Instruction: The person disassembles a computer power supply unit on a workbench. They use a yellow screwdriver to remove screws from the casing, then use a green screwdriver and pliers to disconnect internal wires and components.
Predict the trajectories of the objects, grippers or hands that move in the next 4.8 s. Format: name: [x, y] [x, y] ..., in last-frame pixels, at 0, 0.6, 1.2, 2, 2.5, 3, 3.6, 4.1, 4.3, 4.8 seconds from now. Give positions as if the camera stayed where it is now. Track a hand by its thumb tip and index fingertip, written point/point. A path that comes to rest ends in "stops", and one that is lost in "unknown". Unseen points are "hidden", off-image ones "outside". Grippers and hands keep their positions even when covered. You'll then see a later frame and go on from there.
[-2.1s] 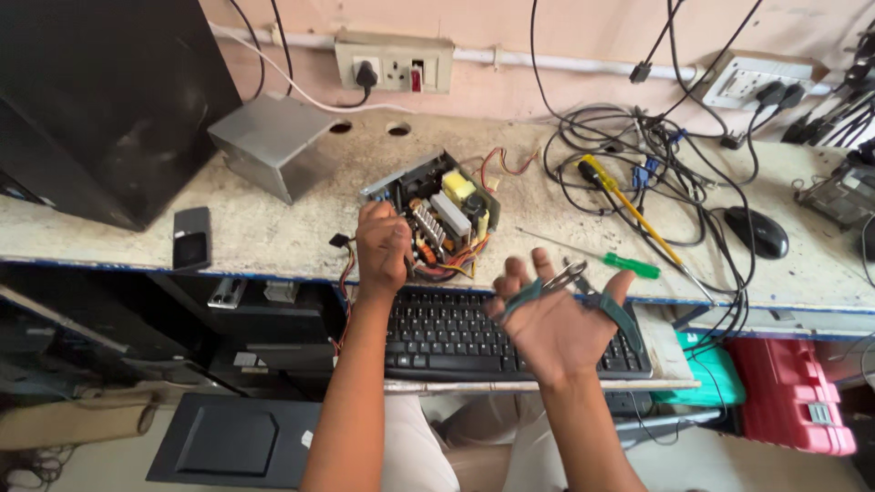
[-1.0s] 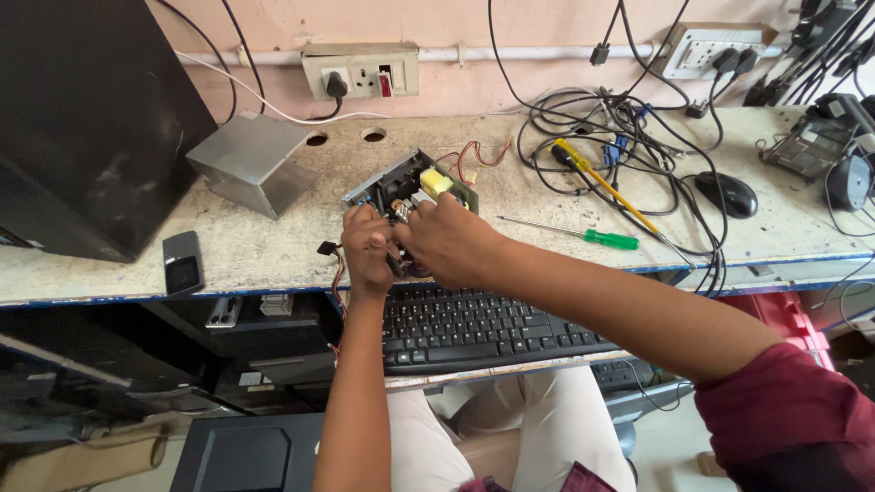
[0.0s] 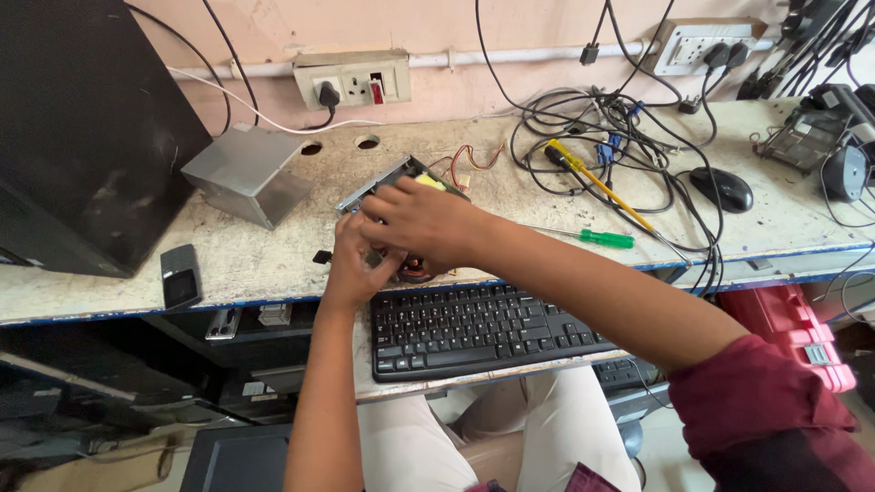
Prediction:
teal-handled cutting pliers: hidden [402, 224] [405, 230] [420, 239] [408, 238] [407, 236] [402, 239] [405, 231] [467, 200] [552, 177]
open computer power supply unit: [403, 212] [403, 214] [406, 217] [403, 214] [405, 216] [406, 215] [405, 217] [406, 215] [407, 215] [425, 217]
left hand: [404, 250]/[395, 234] [402, 242]/[393, 249] [414, 256]/[398, 252] [376, 236]/[392, 240] [370, 238]/[384, 236] [371, 235]/[383, 235] [369, 236]/[381, 236] [370, 238]/[381, 239] [371, 237]/[385, 241] [393, 258]/[375, 231]
right hand: [426, 264]/[373, 233] [457, 243]/[438, 180] [411, 212]/[398, 149] [477, 187]/[420, 184] [454, 192]/[399, 183] [448, 202]/[394, 185] [441, 197]/[386, 198] [457, 183]/[399, 177] [519, 191]/[477, 154] [540, 194]/[562, 161]

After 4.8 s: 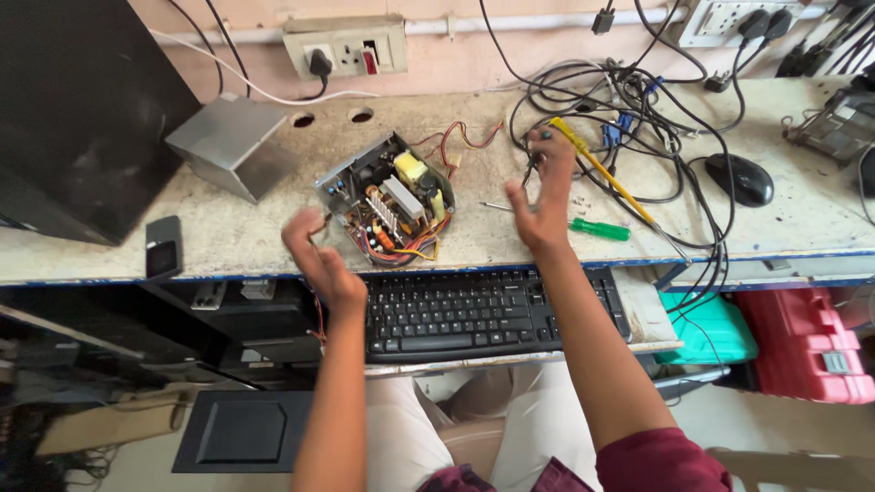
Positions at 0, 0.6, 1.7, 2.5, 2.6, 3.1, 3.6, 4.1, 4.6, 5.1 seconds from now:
teal-handled cutting pliers: [535, 161] [486, 191] [494, 188] stops
open computer power supply unit: [387, 200] [387, 200] [375, 194] [353, 193] [355, 194] [364, 194] [365, 193] [362, 191] [365, 192] [345, 186]
bundle of multicoloured power supply wires: [407, 250] [407, 250] [411, 218] [407, 212] [408, 213] [405, 214] [414, 221] [411, 212] [425, 207] [431, 181]
left hand: [329, 247]/[321, 216] [325, 191]/[303, 168] [379, 240]/[345, 194] [387, 240]/[332, 215] [385, 242]/[333, 218] [371, 243]/[337, 213] [370, 256]/[346, 214] [380, 249]/[351, 213] [368, 252]/[345, 234] [364, 246]/[331, 237]
right hand: [506, 181]/[534, 146] [450, 250]/[470, 194] [407, 233]/[400, 207] [395, 244]/[415, 183] [398, 234]/[418, 187] [409, 235]/[432, 183] [413, 237]/[437, 248] [407, 247]/[408, 224] [444, 201]/[430, 200] [396, 202]/[443, 162]

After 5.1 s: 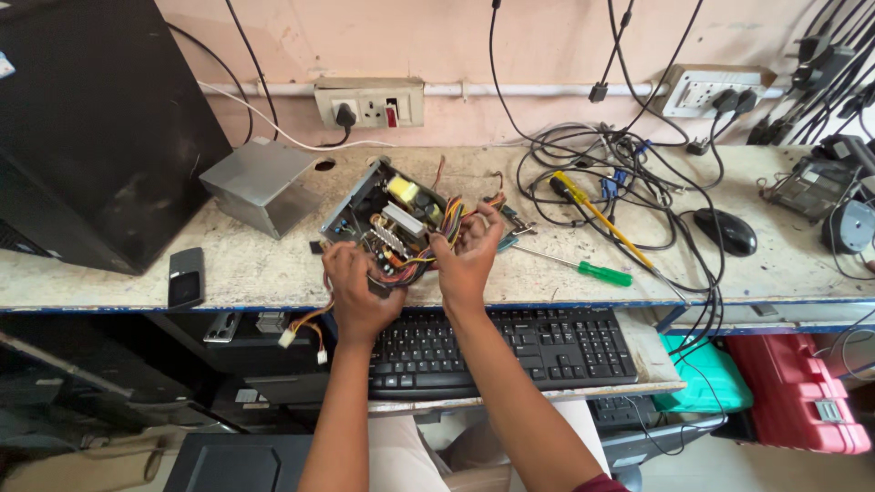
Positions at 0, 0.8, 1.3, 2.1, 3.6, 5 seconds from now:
open computer power supply unit: [387, 221] [386, 230] [381, 234] [382, 232] [394, 239] [394, 233]
bundle of multicoloured power supply wires: [450, 223] [463, 200] [468, 177] [418, 144] [397, 214] [398, 213]
left hand: [401, 277]/[374, 267] [402, 282]/[375, 268] [403, 283]/[371, 271] [420, 278]/[382, 255] [383, 265]/[392, 259] [386, 261]/[392, 256]
right hand: [433, 238]/[477, 203] [444, 209]/[497, 178] [458, 197]/[503, 167] [382, 140]/[396, 103] [400, 303]/[402, 289] [408, 293]/[402, 286]

